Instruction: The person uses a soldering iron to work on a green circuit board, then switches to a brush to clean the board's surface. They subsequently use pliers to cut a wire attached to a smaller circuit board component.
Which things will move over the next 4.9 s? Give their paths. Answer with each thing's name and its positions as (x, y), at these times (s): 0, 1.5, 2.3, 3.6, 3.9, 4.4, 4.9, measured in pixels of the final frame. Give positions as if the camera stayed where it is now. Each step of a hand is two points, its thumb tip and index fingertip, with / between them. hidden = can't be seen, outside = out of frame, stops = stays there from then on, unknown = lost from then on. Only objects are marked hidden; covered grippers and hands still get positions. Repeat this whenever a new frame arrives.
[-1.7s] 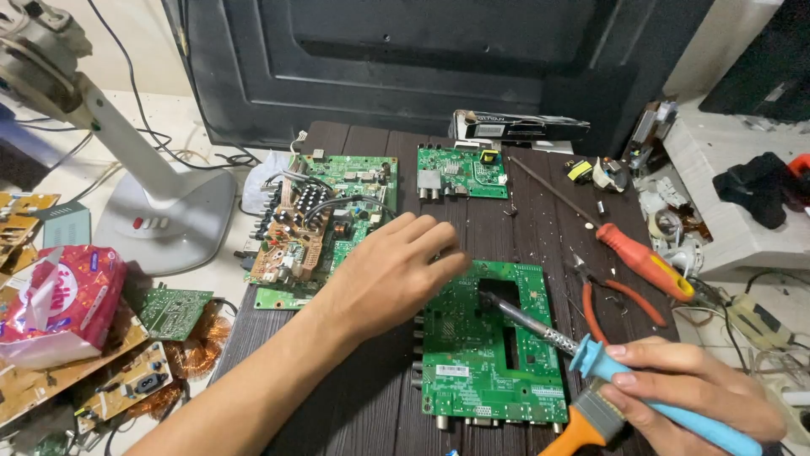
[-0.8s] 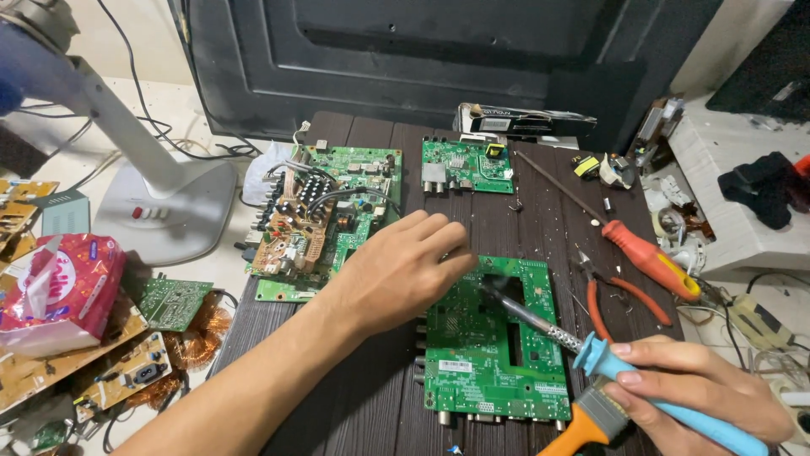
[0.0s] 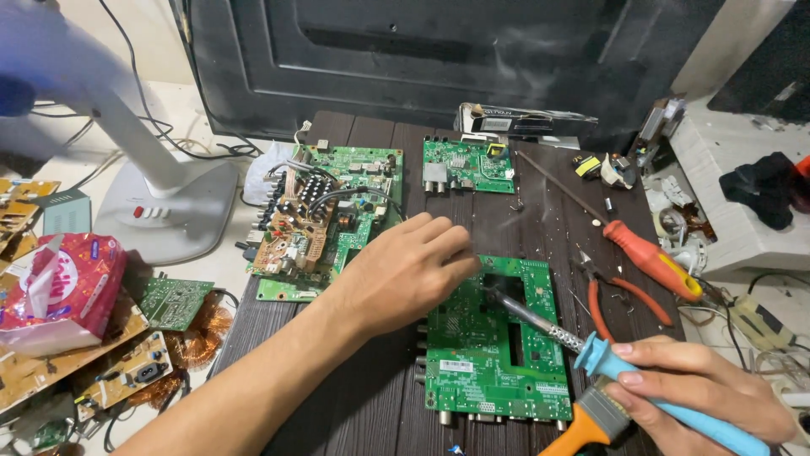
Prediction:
blue soldering iron: (614, 366) (665, 326) (629, 327) (592, 346) (572, 352) stops
thin solder wire: hidden (472, 234) (450, 216) (447, 251) (440, 263) stops
left hand: (463, 265)/(465, 265) (446, 226)/(438, 232) (417, 205)/(422, 204) (432, 246)/(423, 247) (432, 248)/(419, 251) stops
right hand: (606, 387)/(619, 372) (667, 330)/(679, 321) (628, 336)/(647, 334) (586, 359)/(606, 351) (564, 363)/(581, 356) stops

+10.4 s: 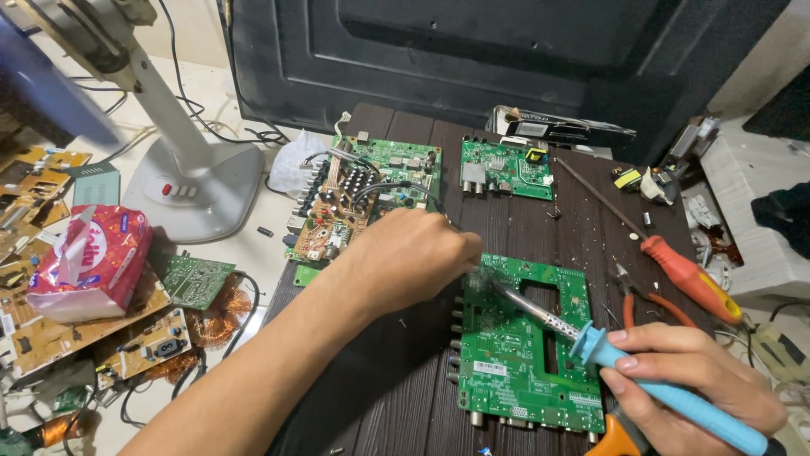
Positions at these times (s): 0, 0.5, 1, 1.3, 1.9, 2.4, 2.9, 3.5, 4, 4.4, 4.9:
blue soldering iron: (609, 355) (615, 353) (613, 355) (613, 358) (624, 360) (622, 361) (618, 360) (612, 360) stops
thin solder wire: (483, 271) hidden hidden hidden (484, 250) (484, 267) (484, 264) (479, 268) stops
left hand: (461, 252)/(450, 260) (468, 246)/(452, 249) (454, 233)/(460, 230) (475, 231)/(450, 234) (478, 236)/(453, 236) (461, 263)/(467, 258) (473, 250)/(455, 250) (465, 251)/(457, 260) (463, 243)/(449, 258) stops

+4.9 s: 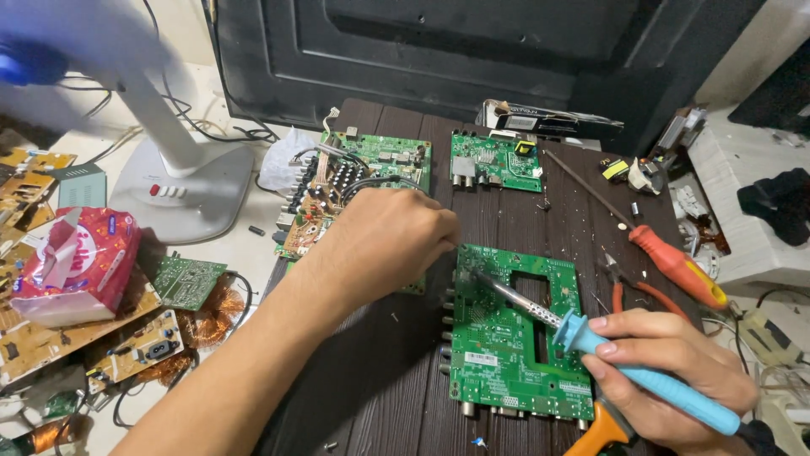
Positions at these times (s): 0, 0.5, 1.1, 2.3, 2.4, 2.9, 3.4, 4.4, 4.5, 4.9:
left hand: (449, 234)/(437, 247) (440, 230)/(436, 254) (437, 228)/(422, 258) (441, 239)/(423, 260) (436, 239)/(421, 260) (437, 237)/(423, 257) (429, 238)/(421, 256) (440, 243)/(436, 256) (442, 243)/(434, 255) (430, 250)/(438, 260)

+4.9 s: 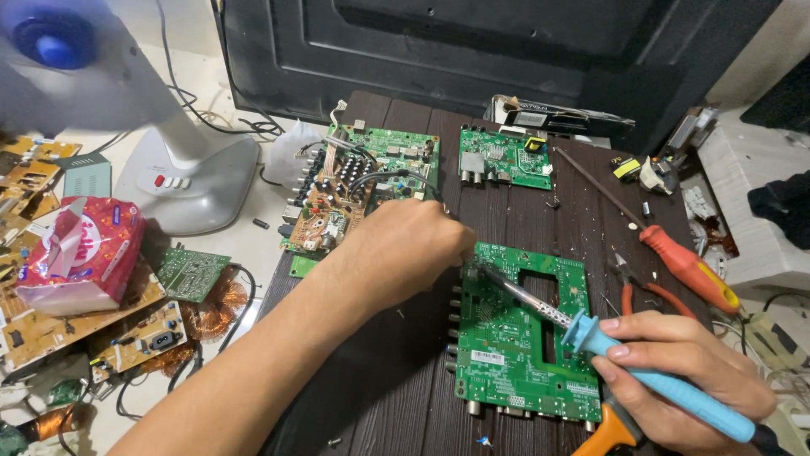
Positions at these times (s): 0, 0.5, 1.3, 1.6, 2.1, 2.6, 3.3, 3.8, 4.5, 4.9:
blue soldering iron: (601, 343) (603, 344) (600, 343) (601, 342) (609, 346) (605, 344) (682, 321) (725, 323) (721, 361) (733, 372)
thin solder wire: hidden hidden hidden hidden hidden hidden (490, 236) (500, 253) (512, 241) (535, 259)
left hand: (439, 248)/(447, 258) (419, 243)/(470, 235) (423, 240)/(459, 232) (418, 240)/(453, 233) (420, 239)/(450, 234) (423, 238)/(449, 236) (474, 224)/(473, 232) (478, 248)/(480, 249) (499, 234)/(494, 229) (519, 244)/(516, 243)
right hand: (596, 357)/(614, 350) (597, 357)/(614, 351) (595, 356)/(611, 350) (600, 360)/(615, 350) (607, 362)/(624, 353) (604, 361)/(620, 349) (682, 324)/(705, 319) (707, 337)/(731, 323) (723, 369)/(745, 367) (741, 378)/(762, 380)

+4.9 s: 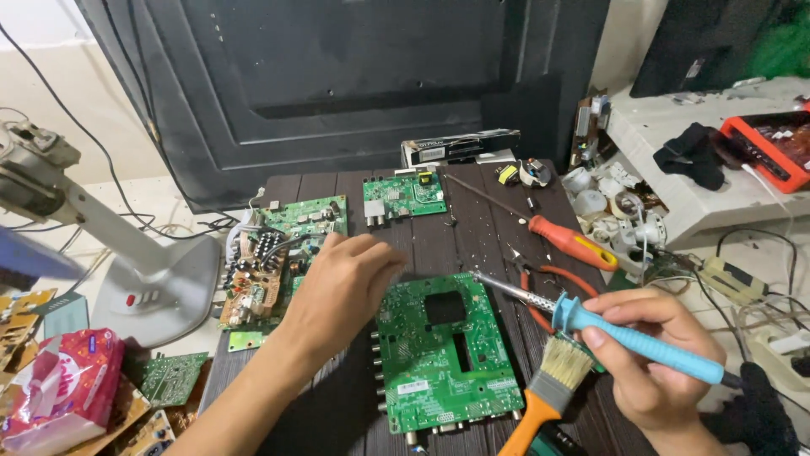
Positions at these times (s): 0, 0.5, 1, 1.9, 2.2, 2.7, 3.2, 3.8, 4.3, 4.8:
blue soldering iron: (589, 320) (599, 335) (595, 334) (586, 334) stops
thin solder wire: (420, 274) (468, 275) hidden hidden hidden hidden hidden hidden hidden hidden
left hand: (402, 265)/(403, 265) (448, 273)/(447, 267) (458, 273)/(462, 282) (456, 272)/(462, 281) (458, 271)/(460, 282) (453, 270)/(462, 283) (450, 272)/(465, 283) (456, 273)/(465, 283) (450, 273)/(463, 283) (447, 270)/(460, 283)
right hand: (595, 324)/(609, 320) (603, 338)/(613, 342) (598, 336)/(612, 342) (592, 338)/(605, 340) stops

